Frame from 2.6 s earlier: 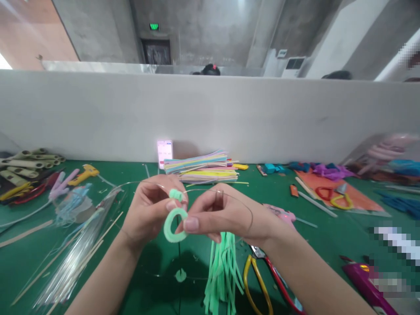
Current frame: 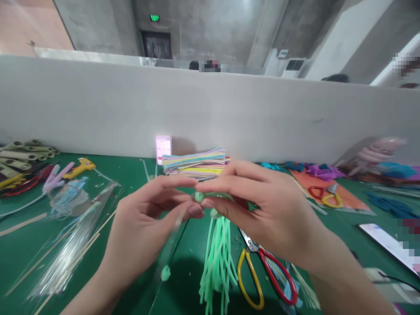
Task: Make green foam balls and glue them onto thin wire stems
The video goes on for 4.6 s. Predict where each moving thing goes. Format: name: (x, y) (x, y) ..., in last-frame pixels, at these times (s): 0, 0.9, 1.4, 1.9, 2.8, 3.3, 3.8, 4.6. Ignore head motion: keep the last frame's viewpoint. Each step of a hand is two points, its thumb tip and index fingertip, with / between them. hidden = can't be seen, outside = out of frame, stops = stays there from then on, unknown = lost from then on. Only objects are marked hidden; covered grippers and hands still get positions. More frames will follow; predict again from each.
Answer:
wire frame with stem and green balls: (184, 229) (196, 212) (191, 223) (172, 231) (169, 213) (173, 214) (168, 213) (169, 217)
short curled green pipe cleaner piece: (214, 212) (222, 204) (227, 200) (207, 196) (200, 190) (204, 173) (199, 191) (188, 201)
left hand: (199, 205)/(198, 184) (200, 206)/(209, 200) (200, 215)/(207, 219) (190, 222)/(190, 217) (181, 184)/(180, 188) (194, 186)/(192, 181) (187, 180)/(188, 178) (180, 185)/(177, 185)
right hand: (210, 200)/(199, 192) (221, 205)/(209, 217) (208, 189)/(210, 200) (191, 197)/(191, 188) (188, 191)/(193, 181) (200, 169)/(199, 165) (199, 177)/(199, 184) (197, 185)/(191, 186)

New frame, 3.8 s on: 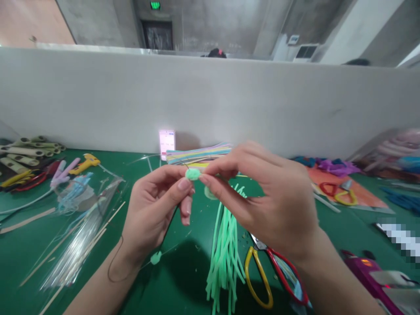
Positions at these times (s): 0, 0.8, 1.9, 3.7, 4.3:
wire frame with stem and green balls: (175, 214) (176, 220) (163, 206) (159, 252) (187, 216)
short curled green pipe cleaner piece: (209, 190) (196, 201) (198, 184) (202, 219) (199, 204)
left hand: (195, 178)/(195, 176) (187, 183)/(183, 184) (178, 171)/(176, 171) (167, 214)/(182, 219) (183, 192)/(182, 168)
right hand: (208, 174)/(208, 182) (206, 184)/(199, 185) (241, 188)/(247, 201) (177, 215)/(157, 223) (190, 176)/(180, 178)

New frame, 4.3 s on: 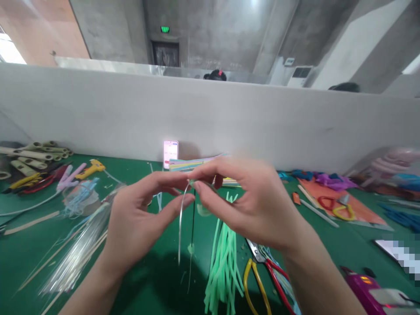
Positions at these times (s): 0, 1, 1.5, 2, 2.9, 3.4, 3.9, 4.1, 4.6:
wire frame with stem and green balls: (193, 219) (168, 199) (175, 199) (181, 199) (196, 243) (195, 239) (198, 243) (198, 244) (189, 243)
red and yellow handled scissors: (261, 264) (261, 264) (263, 263) (329, 286) (259, 223) (259, 215) (252, 216) (247, 213) (241, 200)
short curled green pipe cleaner piece: (203, 209) (192, 193) (196, 193) (199, 193) (207, 218) (205, 215) (214, 224) (211, 221) (207, 194)
left hand: (190, 198)/(190, 177) (176, 185)/(173, 175) unknown
right hand: (197, 185)/(188, 186) (256, 221)/(252, 205) (266, 288)/(274, 260) (317, 279)/(313, 257) (267, 222)/(263, 194) (258, 216)/(265, 189) (253, 215)/(256, 189) (256, 213)/(249, 192) (236, 195)/(242, 192)

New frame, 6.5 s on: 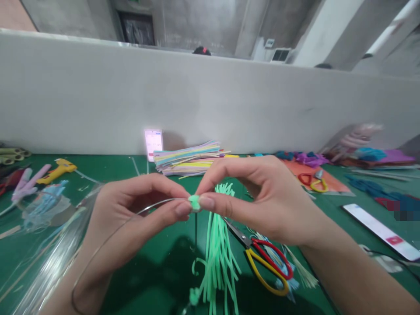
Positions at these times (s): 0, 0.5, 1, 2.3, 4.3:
wire frame with stem and green balls: (196, 243) (181, 243) (185, 240) (180, 257) (183, 255)
left hand: (194, 202)/(189, 200) (191, 197)/(186, 200) (192, 191)/(190, 193) (198, 235)/(196, 236) (202, 210)/(197, 208)
right hand: (197, 207)/(199, 205) (195, 195)/(190, 209) (191, 200)/(196, 210) (198, 224)/(195, 214) unknown

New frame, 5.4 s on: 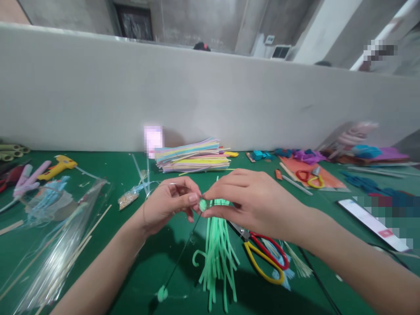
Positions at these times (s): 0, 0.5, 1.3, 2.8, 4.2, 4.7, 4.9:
wire frame with stem and green balls: (184, 249) (173, 259) (189, 215) (177, 197) (170, 241) stops
bundle of green pipe cleaners: (219, 241) (219, 241) (219, 241) (219, 241) (224, 230) (227, 233) (227, 233)
left hand: (204, 197)/(199, 198) (190, 184)/(191, 196) (175, 256)/(172, 253) (153, 232)/(154, 219) (167, 301)/(174, 271) (166, 299)/(173, 274) (162, 300)/(169, 274)
right hand: (205, 215)/(206, 205) (195, 218)/(194, 205) (201, 181)/(206, 190) (228, 228)/(224, 221) (179, 242)/(188, 209) (182, 238)/(185, 214) (185, 249)/(181, 244)

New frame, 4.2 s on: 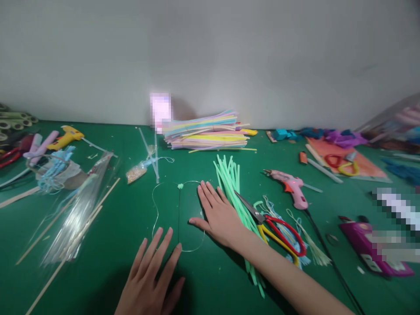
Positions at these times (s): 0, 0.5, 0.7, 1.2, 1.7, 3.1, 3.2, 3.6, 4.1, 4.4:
wire frame with stem and green balls: (179, 217) (179, 218) (179, 216) (176, 213) (218, 184) (225, 166) (223, 167) (223, 175) (199, 176) (196, 194)
left hand: (176, 271)/(182, 246) (174, 269)/(182, 249) (171, 270)/(178, 248) (164, 277)/(162, 257) (193, 228)/(193, 224) (211, 241)/(213, 242) (211, 241)/(212, 242) (200, 229)/(200, 224) (186, 224)/(186, 226) (185, 227)/(183, 236)
right hand: (188, 219)/(197, 187) (191, 216)/(195, 193) (195, 228)/(190, 222) (192, 239)/(186, 245) (210, 233)/(212, 231) (209, 230)/(203, 229) (208, 228)/(203, 228) (225, 214)/(216, 209) (207, 223)/(199, 220) (231, 214)/(227, 200)

